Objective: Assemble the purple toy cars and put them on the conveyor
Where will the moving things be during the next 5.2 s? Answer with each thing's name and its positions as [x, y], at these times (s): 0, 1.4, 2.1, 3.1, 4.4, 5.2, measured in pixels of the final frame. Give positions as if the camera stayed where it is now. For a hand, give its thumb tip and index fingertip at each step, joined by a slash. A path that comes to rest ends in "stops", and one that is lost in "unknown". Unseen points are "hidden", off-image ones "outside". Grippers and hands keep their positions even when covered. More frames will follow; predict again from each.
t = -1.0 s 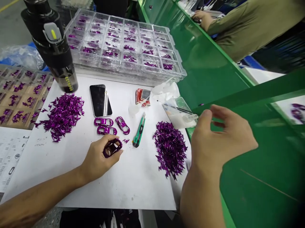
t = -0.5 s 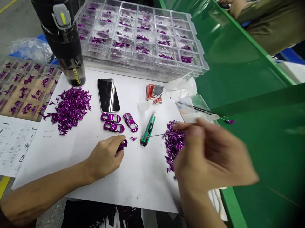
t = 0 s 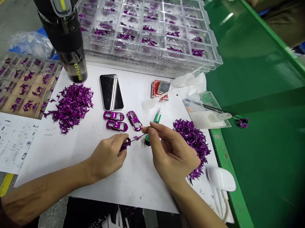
purple toy car body: [125, 144] [123, 146] [123, 147] [145, 159] hidden hidden
purple toy car body: [242, 122] [242, 122] [242, 122] [242, 122] [289, 169] [120, 148]
white plastic glue bottle: [150, 104] [150, 104] [150, 104] [150, 104] [150, 104] [159, 104]
thin metal needle tool: [142, 136] outside [301, 190] hidden hidden hidden
left hand: [123, 145]/[130, 137] [133, 148]/[132, 142] [136, 150]/[129, 139] [138, 158]/[141, 143] [152, 185]/[155, 175] [139, 160]/[126, 133]
right hand: [149, 132]/[152, 123] outside outside [153, 178]/[159, 160] [254, 166]/[266, 162] [158, 100]/[153, 99]

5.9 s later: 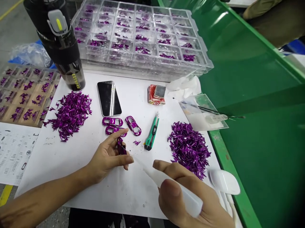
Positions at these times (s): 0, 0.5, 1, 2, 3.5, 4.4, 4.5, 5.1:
purple toy car body: [121, 147] [115, 144] [111, 146] [118, 160] [107, 148] [120, 176] hidden outside
white plastic glue bottle: [177, 191] [179, 195] [191, 138] [145, 109] stops
left hand: [133, 159]/[126, 130] [132, 157]/[126, 130] [130, 153]/[126, 129] [130, 152]/[124, 138] [115, 134]/[118, 133] [127, 162]/[131, 141] [140, 203]/[134, 158] outside
right hand: [160, 177]/[167, 194] [154, 177]/[159, 190] [180, 134]/[164, 129] [167, 138]/[170, 139] [123, 146]/[115, 136] [121, 159]/[124, 148] [127, 181]/[131, 165] outside/[115, 207]

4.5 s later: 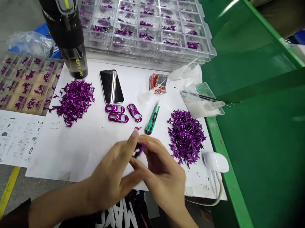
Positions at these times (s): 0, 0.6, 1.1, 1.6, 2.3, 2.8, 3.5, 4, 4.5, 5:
purple toy car body: [138, 149] [123, 198] [120, 191] [117, 193] [121, 218] [128, 135] [124, 130] [124, 128] [122, 129] [125, 136]
white plastic glue bottle: [146, 96] [146, 96] [146, 96] [146, 96] [146, 96] [164, 108] [178, 163] [176, 162] [163, 133] [153, 112]
left hand: [143, 171]/[138, 135] [137, 222]/[131, 199] [132, 211]/[125, 200] [128, 207]/[126, 198] outside/[131, 207] [143, 135]/[137, 122] [140, 137]/[130, 119] [139, 134]/[130, 119] [134, 131]/[128, 118] [139, 141]/[134, 129]
right hand: [131, 155]/[136, 141] [125, 198]/[119, 182] [123, 197]/[118, 183] [106, 154]/[106, 160] [140, 127]/[143, 132] [176, 94]/[161, 103] [160, 153]/[159, 165] [161, 149]/[156, 156] unknown

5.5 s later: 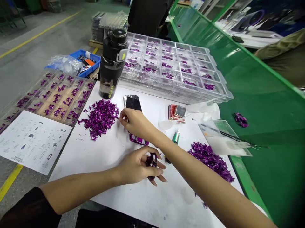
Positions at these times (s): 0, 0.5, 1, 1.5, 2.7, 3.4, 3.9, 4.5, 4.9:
purple toy car body: [152, 164] [145, 152] [148, 150] [148, 151] [150, 163] [150, 161] [150, 162] [151, 163] [157, 166]
thin metal needle tool: [243, 142] [243, 142] [243, 142] [243, 142] hidden [172, 158] [174, 157] outside [289, 149]
small purple plastic part: [118, 118] [155, 147] [169, 148] [153, 150] hidden hidden hidden hidden hidden
left hand: [169, 175]/[160, 159] [156, 152]/[149, 141] [160, 156]/[153, 142] [153, 157]/[155, 146] [151, 165]/[158, 159] [148, 161]/[156, 156] [157, 168]/[155, 161] [156, 168]/[159, 164] [164, 172]/[170, 163]
right hand: [123, 120]/[122, 121] [158, 150]/[156, 147] [168, 154]/[162, 144] [155, 157]/[149, 149] [242, 143]/[232, 144] [176, 153]/[183, 149] [179, 157]/[194, 154] outside [304, 151]/[292, 149]

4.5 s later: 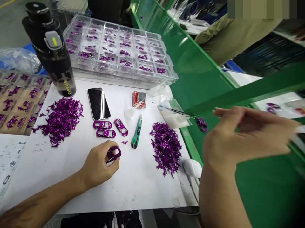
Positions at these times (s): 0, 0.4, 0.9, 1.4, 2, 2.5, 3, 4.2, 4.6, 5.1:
purple toy car body: [113, 153] [115, 156] [127, 166] [279, 174] hidden hidden hidden hidden hidden hidden
purple toy car body: [202, 124] [202, 124] [202, 124] [202, 124] [161, 155] [112, 154] [110, 145] [108, 145] [111, 149] [111, 150]
white plastic glue bottle: [129, 111] [129, 111] [129, 111] [129, 111] [129, 111] [128, 112] [162, 171] hidden [139, 111] [131, 113]
thin metal needle tool: [214, 111] [203, 114] hidden hidden hidden hidden hidden hidden hidden hidden
left hand: [117, 157]/[120, 152] [122, 159]/[126, 149] [129, 174]/[127, 158] [132, 172]/[133, 158] [125, 156]/[126, 141] [121, 149]/[117, 135] [124, 153]/[116, 134] [123, 154]/[116, 134] [121, 150]/[118, 136] [122, 150]/[116, 134]
right hand: [232, 110]/[237, 109] [212, 113]/[207, 113] [129, 178]/[128, 164] [255, 157]/[256, 162] [162, 164]/[166, 158] [128, 112]/[131, 109] [149, 156]/[160, 174] unknown

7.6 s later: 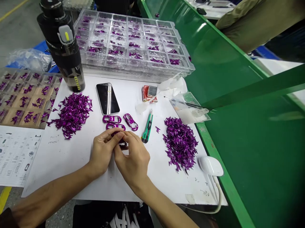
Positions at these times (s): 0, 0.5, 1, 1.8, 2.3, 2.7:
purple toy car body: [122, 142] [130, 142] [125, 136] [120, 138] stops
white plastic glue bottle: [142, 106] [142, 106] [138, 108] [151, 131] [166, 160] hidden
left hand: [123, 131]/[123, 129] [132, 152]/[135, 131] [130, 144]/[130, 125] [133, 143]/[126, 126] stops
right hand: [120, 137]/[117, 136] [140, 154]/[138, 141] [135, 105]/[137, 101] unknown

